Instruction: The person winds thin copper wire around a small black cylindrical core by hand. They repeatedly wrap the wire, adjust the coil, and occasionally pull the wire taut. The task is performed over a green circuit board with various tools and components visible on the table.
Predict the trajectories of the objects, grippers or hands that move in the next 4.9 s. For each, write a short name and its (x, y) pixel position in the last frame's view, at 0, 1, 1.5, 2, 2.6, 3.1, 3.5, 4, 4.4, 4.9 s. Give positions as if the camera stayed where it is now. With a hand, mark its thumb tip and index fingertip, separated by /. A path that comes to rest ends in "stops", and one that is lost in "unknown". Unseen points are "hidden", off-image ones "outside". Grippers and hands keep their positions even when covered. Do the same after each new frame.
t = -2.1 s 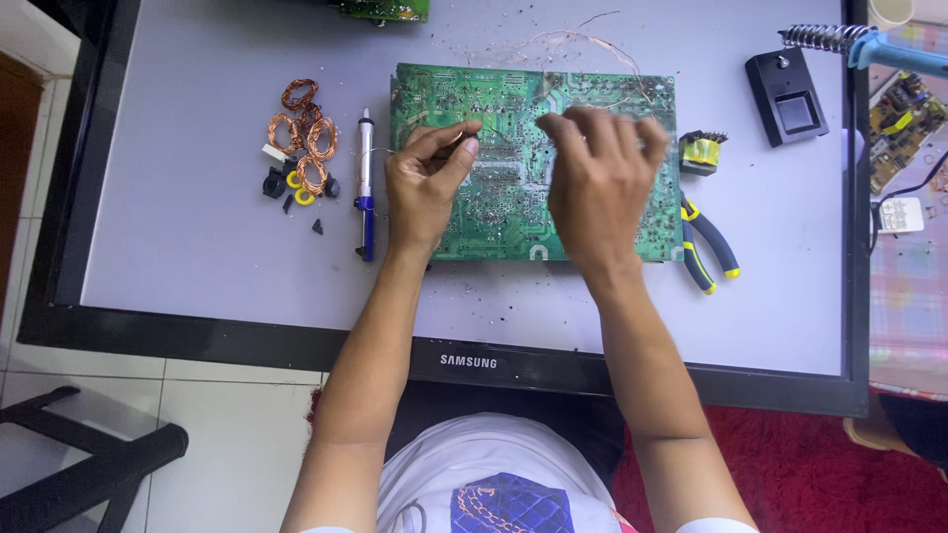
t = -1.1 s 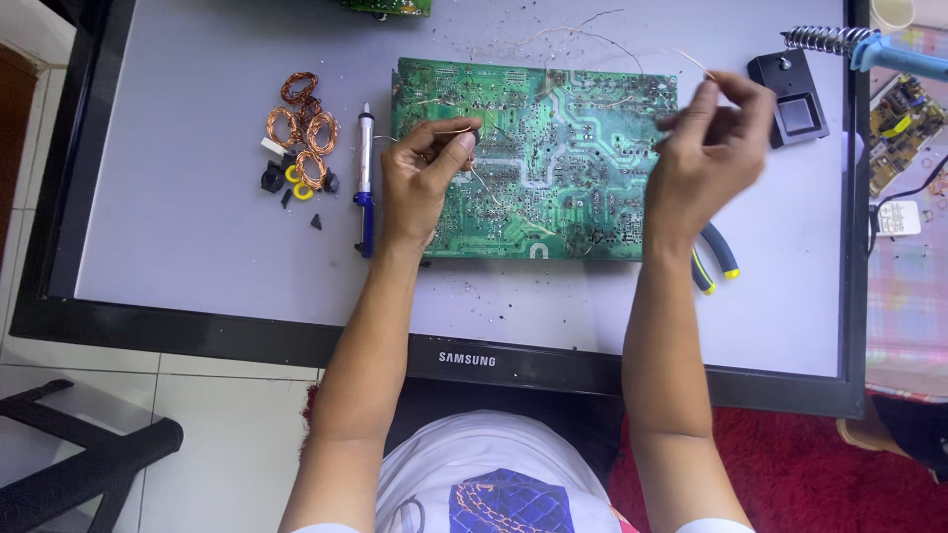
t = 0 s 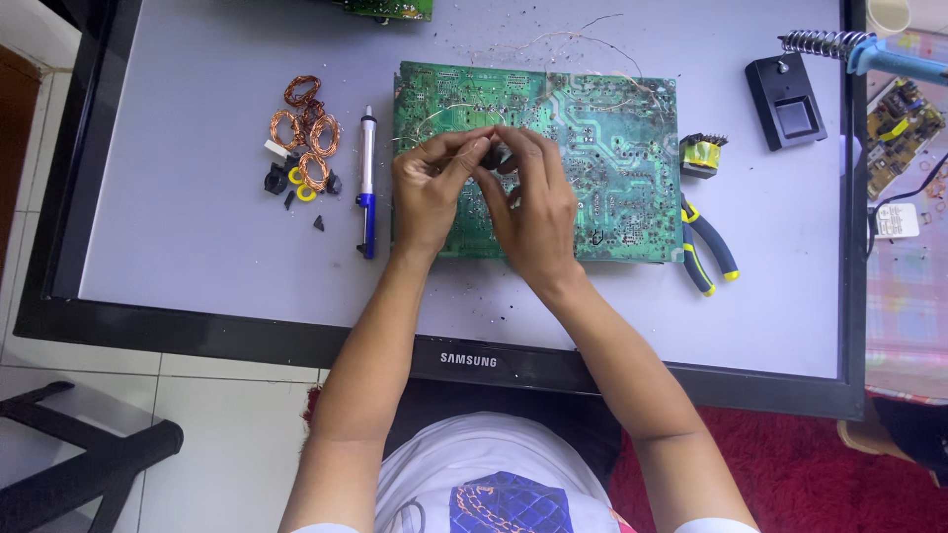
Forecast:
small black cylindrical core: (496, 152) (608, 149) (594, 157) hidden hidden (545, 161) (547, 166) (550, 174) (562, 183) (557, 177)
long thin copper wire: (447, 110) (541, 92) (508, 138) (500, 151) (476, 128) (486, 177) (521, 179) (524, 185) (524, 184) (526, 168)
oval coil of copper wire: (324, 136) (324, 136) (324, 136) (324, 136) (324, 136) (324, 136) (343, 118) stops
blue and silver desoldering pump: (367, 184) (367, 184) (367, 184) (367, 184) (367, 184) (367, 184) (387, 191) stops
left hand: (492, 137)/(492, 123) (408, 123)/(418, 77) (463, 135)/(449, 125) (524, 177)/(509, 124) (397, 124)/(404, 127) (413, 164)/(444, 126) (518, 182)/(518, 159) (493, 203)/(520, 185) (475, 186)/(517, 178) (484, 157)/(512, 163)
right hand: (482, 165)/(506, 124) (577, 117)/(562, 114) (571, 131)/(548, 131) (531, 146)/(517, 139) (589, 113)/(581, 102) (513, 150)/(534, 140) (518, 157)/(536, 148) (521, 148)/(527, 137) (525, 177)/(520, 160) (539, 200)/(556, 161)

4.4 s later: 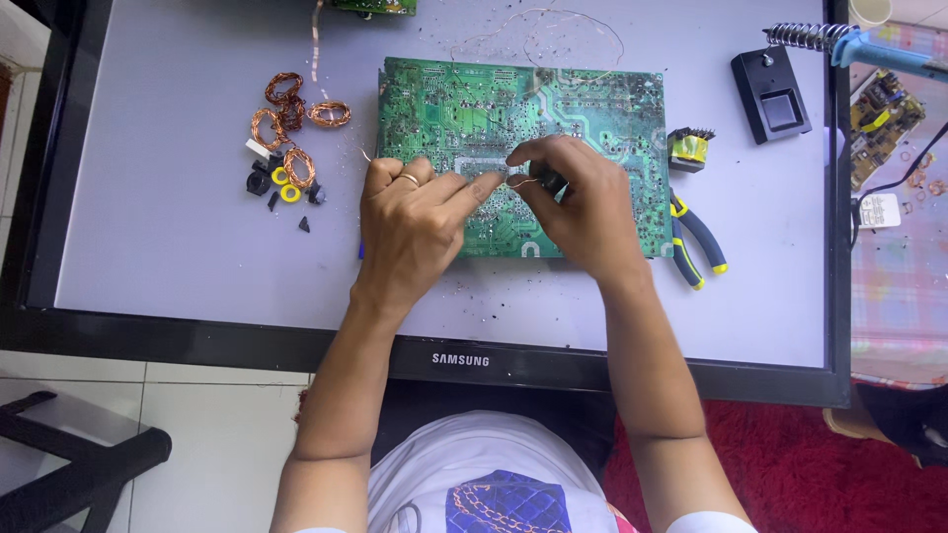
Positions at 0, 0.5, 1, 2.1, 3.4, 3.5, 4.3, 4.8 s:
small black cylindrical core: (551, 181) (546, 174) (518, 166) hidden (482, 169) (480, 174) (534, 171) (569, 170)
long thin copper wire: (512, 182) (515, 165) (502, 181) (511, 176) (507, 167) (503, 182) (516, 149) (505, 152)
left hand: (463, 185)/(506, 176) (472, 155)/(500, 161) (541, 194)/(509, 150) (507, 171)/(509, 169) (503, 182)/(500, 142) (494, 185)/(483, 130) (431, 152)/(442, 166) (450, 151)/(475, 144)
right hand: (514, 174)/(508, 158) (528, 198)/(544, 159) (521, 190)/(526, 101) (506, 185)/(518, 161) (554, 177)/(517, 137) (493, 188)/(498, 138) (611, 141)/(587, 131) (546, 171)/(546, 161)

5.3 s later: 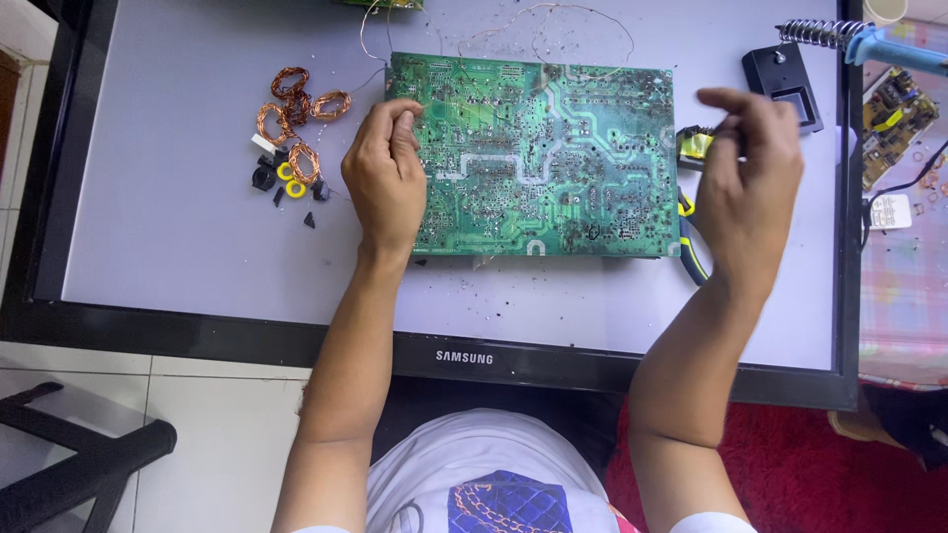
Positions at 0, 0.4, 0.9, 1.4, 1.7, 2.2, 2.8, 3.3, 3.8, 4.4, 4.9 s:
small black cylindrical core: (534, 176) (498, 185) (408, 197) (334, 206) stops
long thin copper wire: (430, 118) (366, 69) (366, 65) (366, 66) (492, 129) (508, 109) (596, 181) (417, 178) (517, 224) (525, 147) (539, 124)
oval coil of copper wire: (330, 105) (330, 105) (330, 105) (330, 105) (330, 105) (345, 112) (334, 132) stops
left hand: (402, 115)/(417, 112) (485, 161)/(491, 144) (493, 160)/(501, 152) (499, 158)/(500, 143) (457, 142)/(464, 123) (422, 162)/(457, 113) (548, 225)/(572, 205) (569, 239)/(577, 220) (498, 144)/(515, 127) (519, 148)/(557, 157) (500, 143)/(520, 122)
right hand: (737, 128)/(700, 96) (493, 196)/(467, 181) (346, 214)/(331, 220) (375, 194)/(342, 194) (551, 130)/(555, 126) (596, 135)/(574, 129) (641, 105)/(653, 71) (628, 125)/(624, 97) (561, 171)/(553, 155) (543, 130)/(540, 119) (544, 123)/(533, 106)

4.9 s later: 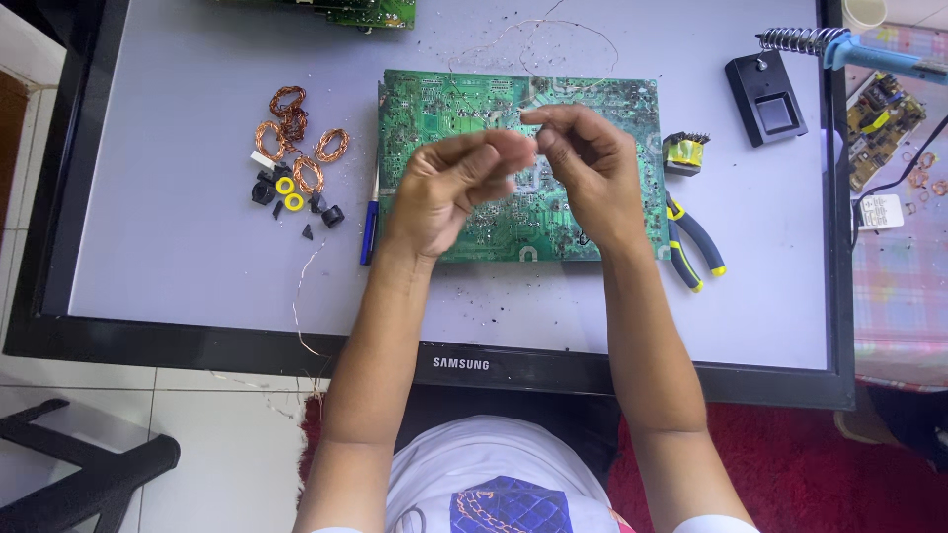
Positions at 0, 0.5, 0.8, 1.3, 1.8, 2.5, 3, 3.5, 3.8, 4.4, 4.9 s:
long thin copper wire: (527, 133) (492, 99) (470, 165) (487, 170) (507, 163) (458, 126) (485, 165) (503, 167) (506, 175) (437, 91) (480, 164)
left hand: (490, 152)/(509, 132) (435, 133)/(464, 109) (428, 127)/(443, 90) (481, 148)/(498, 120) (509, 166)/(520, 175) (451, 135)/(466, 100) (477, 145)/(485, 107) (503, 164)/(503, 180) (504, 166)/(504, 206) (413, 92)/(445, 59) (475, 135)/(484, 111)
right hand: (532, 132)/(522, 117) (532, 134)/(519, 132) (493, 168)/(484, 159) (506, 174)/(495, 172) (520, 154)/(510, 161) (486, 166)/(475, 183) (485, 183)/(481, 191) (509, 172)/(512, 174) (512, 174)/(533, 155) (475, 167)/(458, 179) (493, 175)/(482, 182)

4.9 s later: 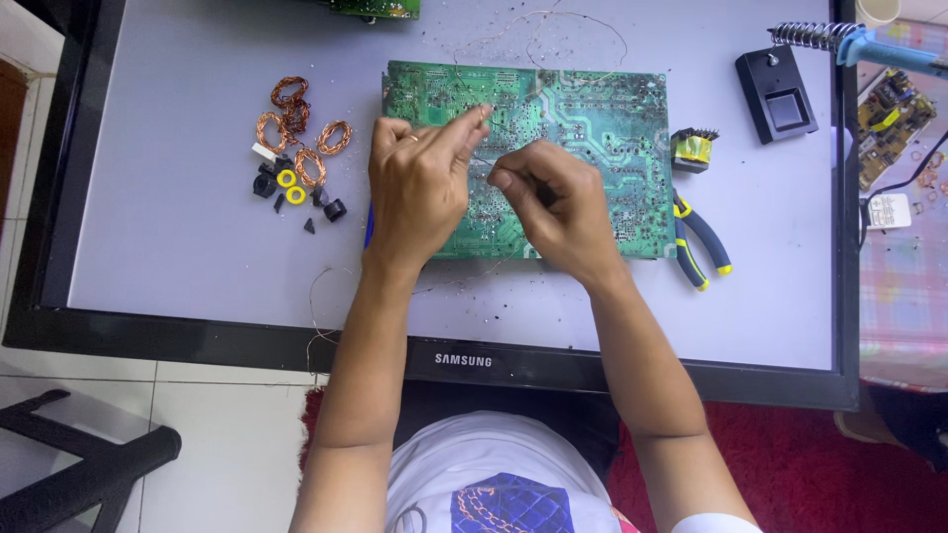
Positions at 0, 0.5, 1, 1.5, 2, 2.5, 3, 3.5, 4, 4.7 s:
long thin copper wire: (486, 160) (496, 145) (461, 79) (521, 142) (504, 121) (443, 108) (462, 105) (450, 85) (453, 98) (492, 112)
left hand: (480, 130)/(490, 106) (483, 141)/(496, 177) (469, 88)/(483, 74) (521, 116)/(492, 152) (490, 106)/(501, 134) (339, 40)/(348, 50) (361, 48)/(374, 53) (425, 69)/(437, 85) (441, 77)/(460, 87) (500, 106)/(496, 83)
right hand: (498, 171)/(488, 178) (507, 150)/(495, 161) (470, 180)/(457, 205) (519, 154)/(524, 153) (511, 130)/(508, 141) (510, 215)/(479, 170) (602, 193)/(554, 178) (605, 125)/(616, 96) (502, 145)/(502, 76) (504, 139)/(501, 144)

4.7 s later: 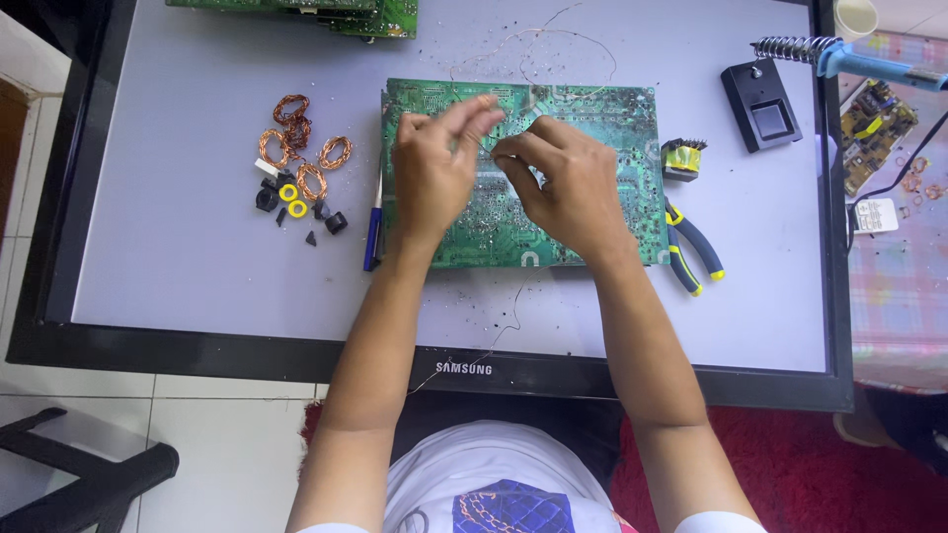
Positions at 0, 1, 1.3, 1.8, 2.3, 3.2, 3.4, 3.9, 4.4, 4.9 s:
long thin copper wire: (489, 126) (437, 88) (456, 84) (500, 147) (488, 139) (459, 107) (451, 108) (484, 109) (491, 138) (443, 104)
left hand: (496, 120)/(492, 98) (433, 98)/(445, 67) (460, 104)/(457, 71) (511, 151)/(502, 158) (483, 130)/(493, 160) (431, 106)/(449, 111) (442, 99)/(467, 90) (481, 125)/(491, 105) (484, 139)/(501, 161) (433, 92)/(455, 88)
right hand: (501, 151)/(498, 156) (487, 173)/(493, 187) (481, 206)/(460, 201) (534, 138)/(521, 156) (539, 134)/(523, 167) (513, 140)/(505, 134) (496, 151)/(494, 151) (524, 137)/(519, 150) (547, 126)/(531, 121) (500, 154)/(484, 145)

